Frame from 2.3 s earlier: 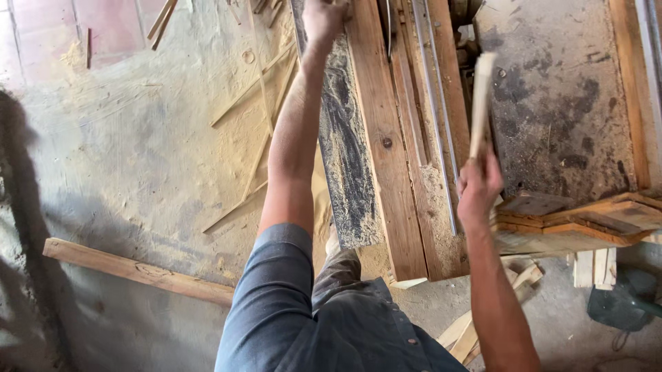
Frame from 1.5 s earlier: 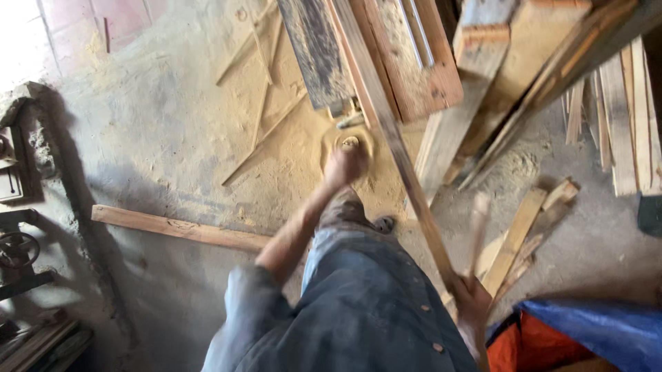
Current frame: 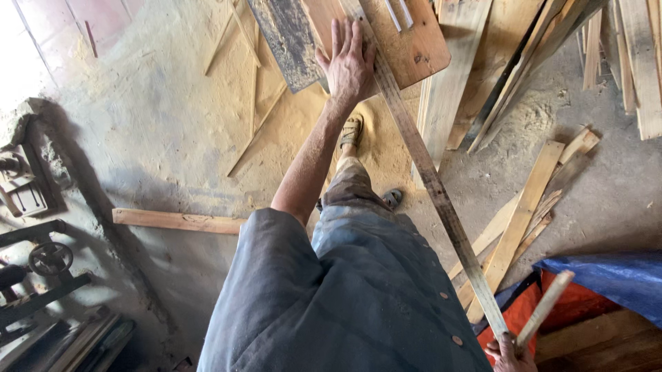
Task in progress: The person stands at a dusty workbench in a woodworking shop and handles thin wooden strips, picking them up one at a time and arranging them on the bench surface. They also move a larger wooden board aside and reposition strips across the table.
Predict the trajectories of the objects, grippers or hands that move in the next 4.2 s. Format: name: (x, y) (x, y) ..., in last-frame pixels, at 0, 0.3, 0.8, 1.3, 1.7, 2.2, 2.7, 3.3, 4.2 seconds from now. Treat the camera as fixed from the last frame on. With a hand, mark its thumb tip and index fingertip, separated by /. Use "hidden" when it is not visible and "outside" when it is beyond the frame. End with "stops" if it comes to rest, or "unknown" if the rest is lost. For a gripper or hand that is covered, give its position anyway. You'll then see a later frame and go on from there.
short wooden push stick: (544, 308) (541, 291) (526, 263) (512, 238) (504, 219) (480, 166) (451, 145) (458, 110) (411, 24)
long thin weathered wooden strip: (426, 170) (420, 157) (411, 141) (412, 138) (401, 113) (384, 73) (385, 69) (380, 54) (366, 15)
left hand: (374, 42)/(354, 17) (364, 18)/outside outside unknown
right hand: (504, 330)/(499, 329) (499, 315)/(495, 317) (486, 295)/(486, 296) (477, 271)/(478, 269) (471, 257)/(471, 256) (447, 206)/(447, 205) (439, 184)/(441, 189) (432, 160)/(437, 161) (396, 85)/(404, 89)

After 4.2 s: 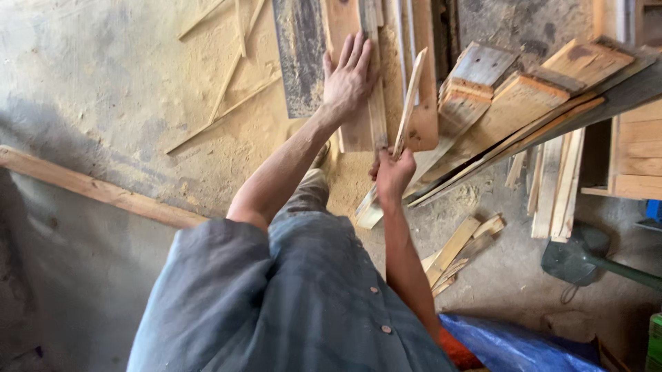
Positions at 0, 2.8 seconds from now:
short wooden push stick: (410, 103) (366, 34)
long thin weathered wooden strip: (374, 77) (374, 20)
left hand: (378, 66)/(368, 35) (366, 32)/outside
right hand: (381, 147)/(386, 153) (369, 73)/(376, 57)

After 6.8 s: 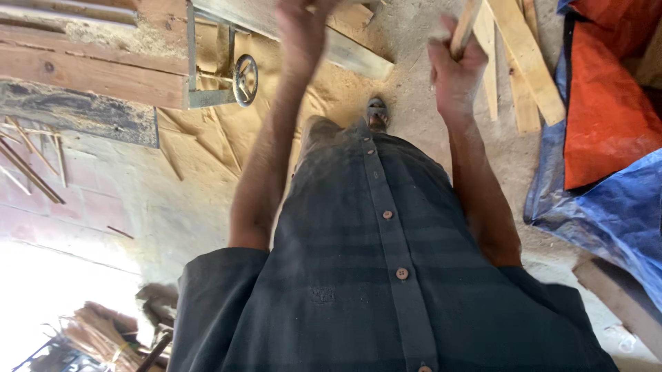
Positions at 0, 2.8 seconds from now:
short wooden push stick: (465, 25) (557, 143)
right hand: (435, 40)/(440, 18) (504, 144)/(508, 144)

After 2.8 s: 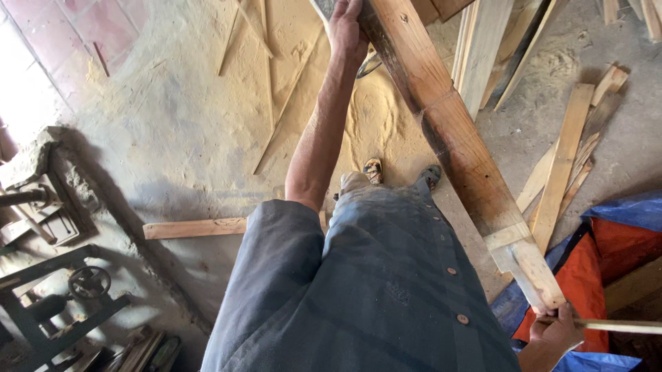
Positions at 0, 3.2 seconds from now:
short wooden push stick: (619, 327) (575, 103)
wide notched wooden board: (458, 150) (418, 3)
right hand: (569, 295)/(571, 297) (520, 132)/(515, 138)

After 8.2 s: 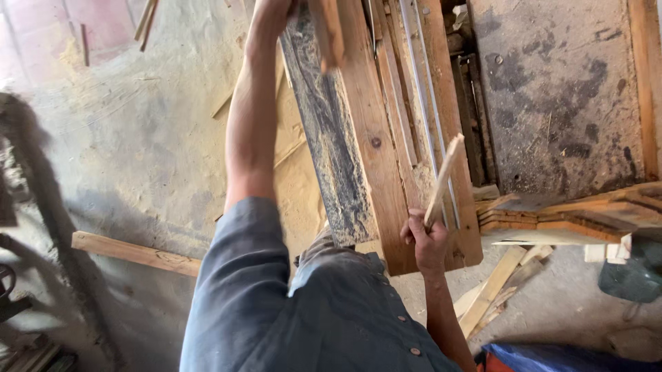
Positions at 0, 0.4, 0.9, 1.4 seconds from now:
short wooden push stick: (444, 181) (425, 232) outside outside
wide notched wooden board: (326, 31) (350, 155) (403, 250) (421, 312)
left hand: outside/(309, 11) (350, 191)/(349, 190) (385, 271)/(390, 282) (394, 202)/(387, 180)
right hand: (413, 217)/(409, 207) (404, 271)/(402, 254) outside outside

